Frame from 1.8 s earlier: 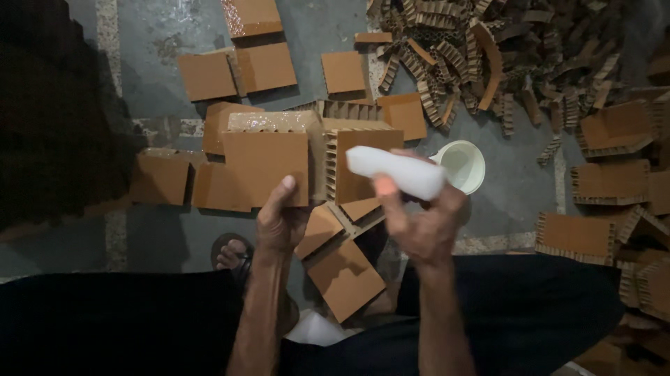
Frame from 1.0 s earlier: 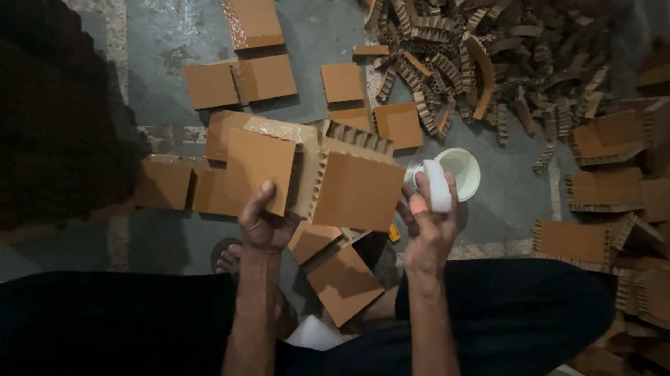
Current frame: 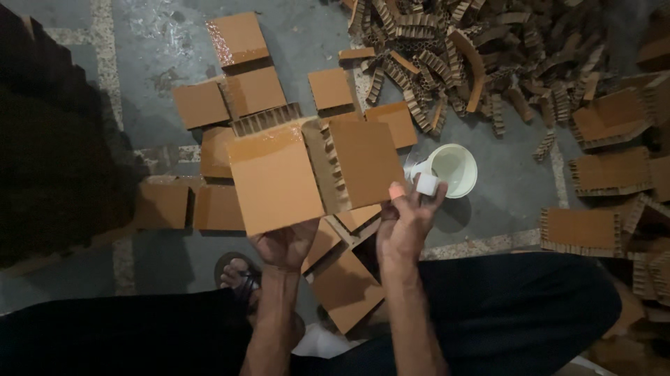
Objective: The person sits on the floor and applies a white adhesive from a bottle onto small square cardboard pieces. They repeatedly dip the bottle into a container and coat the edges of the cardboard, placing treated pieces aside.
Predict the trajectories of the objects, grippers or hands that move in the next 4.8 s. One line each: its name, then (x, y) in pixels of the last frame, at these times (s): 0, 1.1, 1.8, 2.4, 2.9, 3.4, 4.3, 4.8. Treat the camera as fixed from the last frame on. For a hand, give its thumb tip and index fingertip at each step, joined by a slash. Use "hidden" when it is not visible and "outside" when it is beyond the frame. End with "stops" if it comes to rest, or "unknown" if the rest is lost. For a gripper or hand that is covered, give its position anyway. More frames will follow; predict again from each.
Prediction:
folded honeycomb cardboard corner piece: (314, 170) (279, 159) (309, 166) (323, 167) (323, 165) (329, 170) (325, 172) (331, 169)
white foam glue applicator block: (427, 185) (502, 152) (477, 163) (457, 181) (395, 206) (403, 160) (395, 183) (402, 240)
left hand: (265, 212)/(280, 193) (250, 189)/(267, 171) (279, 190)/(297, 172) (302, 197)/(313, 186) (298, 198)/(311, 182) (305, 205)/(317, 186) (300, 205)/(315, 188) (285, 203)/(298, 191)
right hand: (397, 194)/(442, 180) (501, 147)/(502, 156) (474, 161)/(483, 165) (460, 187)/(455, 186) (385, 210)/(398, 195) (394, 165)/(407, 147) (391, 191)/(397, 176) (395, 249)/(399, 227)

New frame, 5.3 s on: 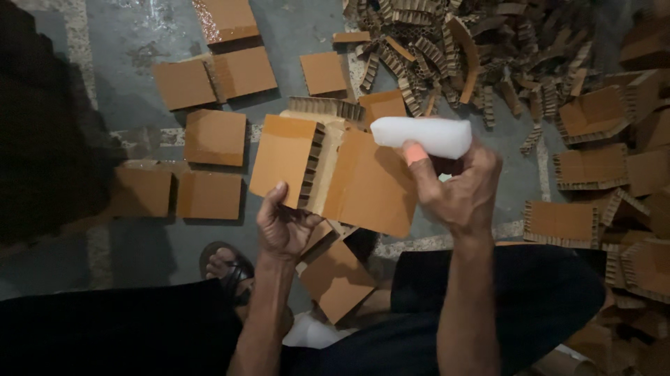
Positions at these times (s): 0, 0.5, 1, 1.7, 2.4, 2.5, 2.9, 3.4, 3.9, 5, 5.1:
folded honeycomb cardboard corner piece: (330, 167) (325, 176) (317, 172) (326, 169) (339, 151) (337, 144) (326, 144) (318, 147) (332, 163) (339, 164) (339, 168)
white foam glue applicator block: (422, 136) (391, 154) (410, 181) (468, 173) (405, 162) (385, 167) (437, 184) (398, 189) (397, 190) (418, 188) (424, 153)
left hand: (280, 185)/(304, 169) (277, 180)/(299, 168) (264, 181)/(283, 162) (266, 176)/(289, 158) (308, 201)/(321, 164) (332, 187)/(334, 180) (319, 184)/(319, 174) (332, 186)/(333, 182) (334, 185)/(334, 183) (338, 190)/(337, 180) (338, 193)/(337, 182)
right hand: (409, 147)/(422, 130) (383, 168)/(387, 141) (407, 190)/(408, 166) (448, 183)/(454, 167) (390, 170)/(418, 157) (372, 179)/(408, 162) (422, 192)/(440, 174) (386, 193)/(403, 174) (382, 195)/(392, 182) (396, 201)/(409, 188) (406, 163)/(416, 155)

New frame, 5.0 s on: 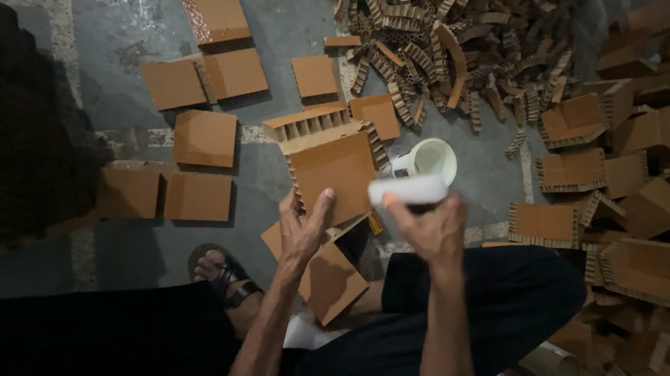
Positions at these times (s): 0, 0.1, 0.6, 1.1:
white foam glue applicator block: (407, 190) (412, 156) (403, 207) (387, 183)
right hand: (385, 203)/(398, 191) (395, 166)/(405, 159) (387, 213)/(398, 200) (369, 189)/(386, 170)

